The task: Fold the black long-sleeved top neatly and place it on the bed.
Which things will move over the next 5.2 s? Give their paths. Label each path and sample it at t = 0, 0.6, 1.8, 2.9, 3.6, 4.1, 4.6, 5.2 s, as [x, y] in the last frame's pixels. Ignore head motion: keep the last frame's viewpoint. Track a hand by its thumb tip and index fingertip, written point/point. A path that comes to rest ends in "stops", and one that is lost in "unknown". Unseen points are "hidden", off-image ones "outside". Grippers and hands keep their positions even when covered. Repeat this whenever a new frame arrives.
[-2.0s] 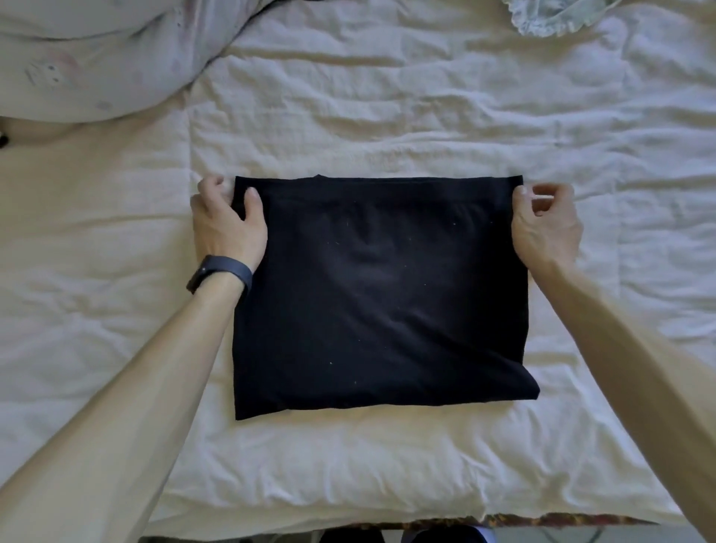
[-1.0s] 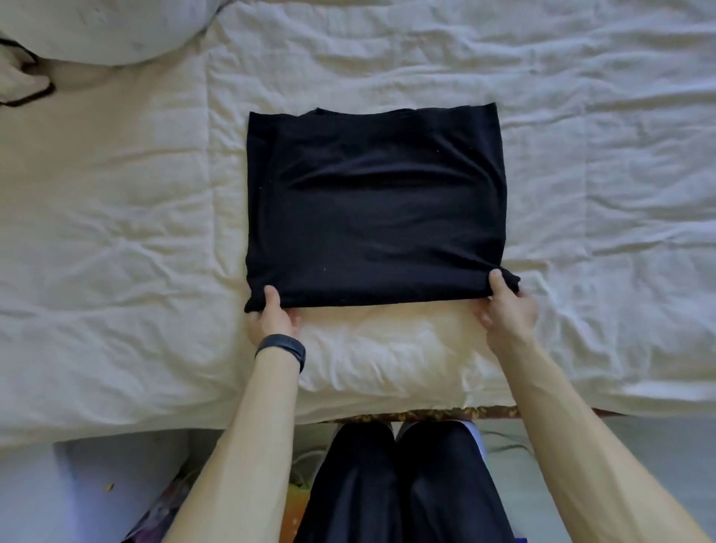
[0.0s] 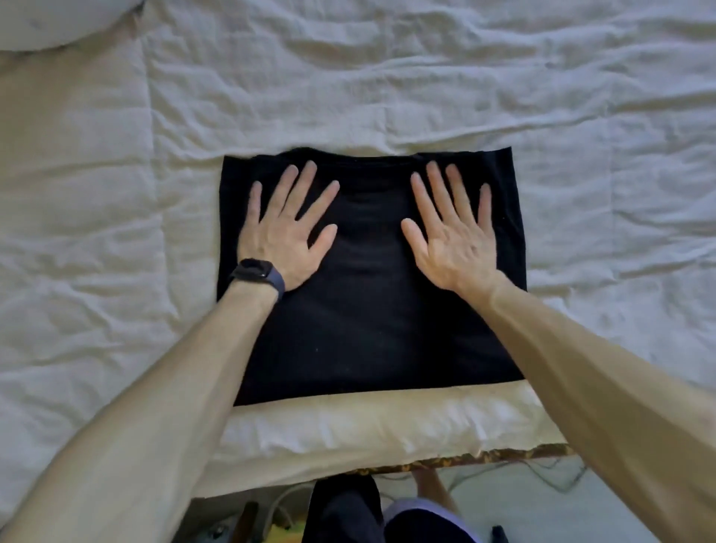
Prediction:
plain black long-sleeved top: [371, 274] [370, 274] [388, 291] [257, 312] [295, 286] [300, 280] [345, 346] [419, 516]
left hand: [327, 225]/[327, 180] [463, 350]/[446, 304] [464, 384]/[464, 375] [220, 398]/[212, 388] [319, 209]/[330, 167] [268, 357]/[227, 344] [325, 438]/[317, 427] outside
right hand: [411, 222]/[423, 177] [559, 278]/[574, 238] [493, 221]/[495, 212] [223, 227]/[213, 209] [328, 358]/[370, 315] [343, 364]/[361, 356] [422, 420]/[418, 414] outside

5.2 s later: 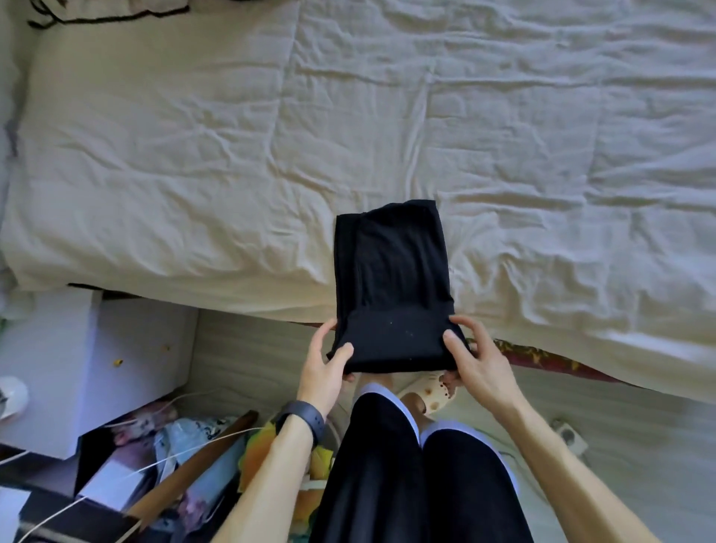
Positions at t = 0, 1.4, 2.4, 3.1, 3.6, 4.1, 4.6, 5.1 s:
plain black long-sleeved top: [393, 289] [391, 237] [389, 236] [694, 275] hidden hidden hidden hidden
left hand: [349, 341]/[340, 319] [379, 206]/[368, 209] [356, 222]/[343, 229] [648, 216]/[628, 190] unknown
right hand: [446, 329]/[447, 317] [426, 197]/[425, 193] [425, 212]/[424, 213] outside unknown

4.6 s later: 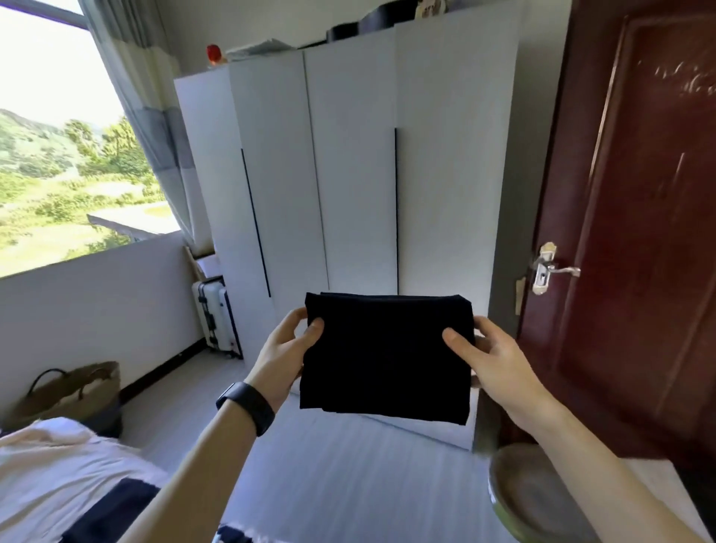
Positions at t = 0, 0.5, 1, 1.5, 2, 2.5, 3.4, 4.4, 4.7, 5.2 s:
plain black long-sleeved top: [387, 356] [361, 288] [300, 261] [258, 272] [205, 353] [181, 438] [152, 539] [162, 538] [164, 542] [174, 542]
left hand: [321, 319]/[329, 312] [325, 255]/[326, 251] [272, 238]/[270, 237] [237, 255]/[232, 252] [190, 350]/[187, 350] [170, 434]/[163, 441] outside [138, 517]/outside [133, 514]/outside outside
right hand: [447, 330]/[446, 323] [405, 246]/[402, 243] [330, 225]/[326, 223] [280, 237]/[274, 236] [206, 306]/[200, 308] [152, 393]/[150, 395] [85, 515]/[79, 526] [119, 527]/outside [115, 523]/outside outside

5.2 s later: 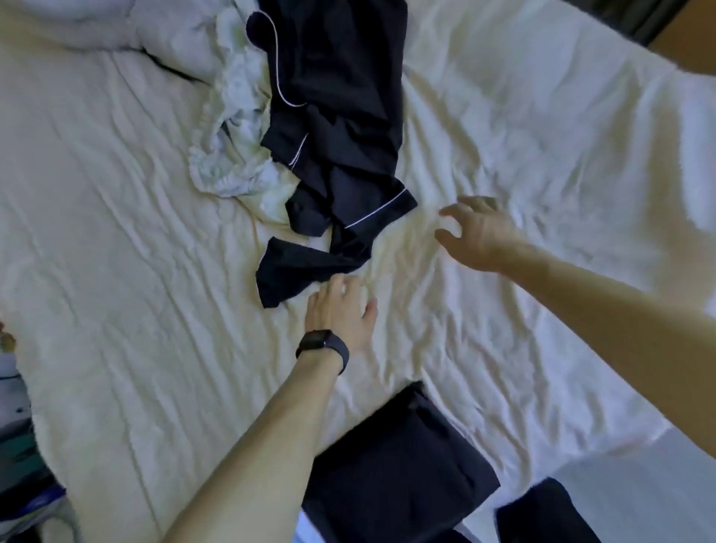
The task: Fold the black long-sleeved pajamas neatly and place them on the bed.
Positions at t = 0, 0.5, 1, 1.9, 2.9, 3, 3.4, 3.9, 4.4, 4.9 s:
black pajama shirt with white piping: [341, 123] [351, 97] [364, 29] hidden hidden hidden hidden hidden outside outside
left hand: [372, 297]/[360, 281] [374, 164]/[363, 154] [320, 12]/[305, 20] unknown
right hand: [436, 229]/[440, 209] [446, 226]/[460, 191] [435, 193]/[465, 185] unknown

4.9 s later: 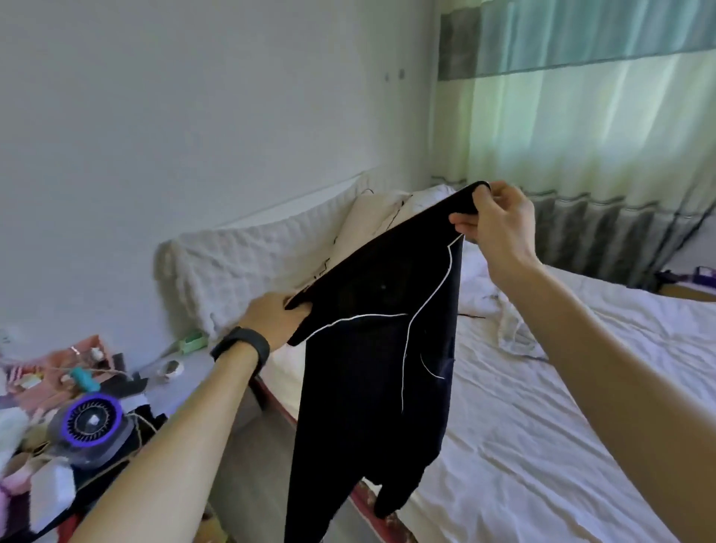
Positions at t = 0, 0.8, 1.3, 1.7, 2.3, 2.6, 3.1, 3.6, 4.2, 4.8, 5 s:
black pajama shirt with white piping: [375, 364] [440, 259] [426, 294] [399, 344] [392, 340] [391, 349] [395, 342] [410, 267] [424, 228] [415, 264] [405, 274]
left hand: [309, 302]/[294, 320] [400, 167]/[406, 172] [410, 222]/[421, 229] [390, 289]/[388, 299] [377, 286]/[375, 285] [377, 300]/[376, 303] [387, 275]/[391, 271] [406, 190]/[410, 191] [411, 147]/[415, 145] [396, 199]/[408, 203] [393, 206]/[397, 219]
right hand: [481, 190]/[475, 200] [547, 182]/[535, 182] [523, 267]/[515, 268] [463, 331]/[457, 331] [447, 349]/[446, 339] [447, 344]/[440, 343] [398, 308]/[421, 296] [446, 251]/[453, 265] [486, 190]/[490, 198] [475, 221]/[473, 224] [461, 242]/[452, 245]

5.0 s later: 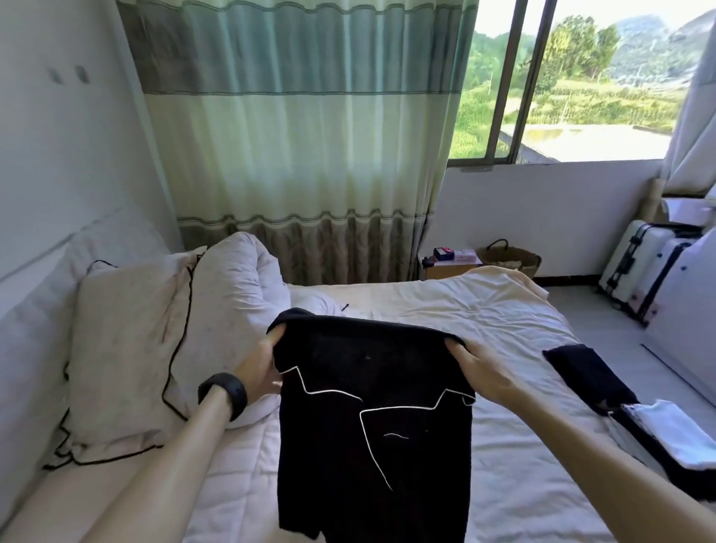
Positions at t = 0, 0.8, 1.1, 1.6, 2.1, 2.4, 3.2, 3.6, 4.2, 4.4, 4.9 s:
black pajama shirt with white piping: [375, 425] [341, 487] [366, 522] outside outside [350, 520] [352, 514] [356, 527] outside outside outside
left hand: [295, 318]/[309, 337] [234, 379]/[245, 393] [235, 404]/[222, 417] outside [214, 482]/[194, 464] [269, 387]/[249, 384] outside outside outside outside outside
right hand: [449, 338]/[437, 347] [447, 381]/[434, 385] [493, 387]/[485, 394] outside [527, 462]/[558, 485] [425, 375]/[449, 390] outside/[418, 538] outside outside outside outside

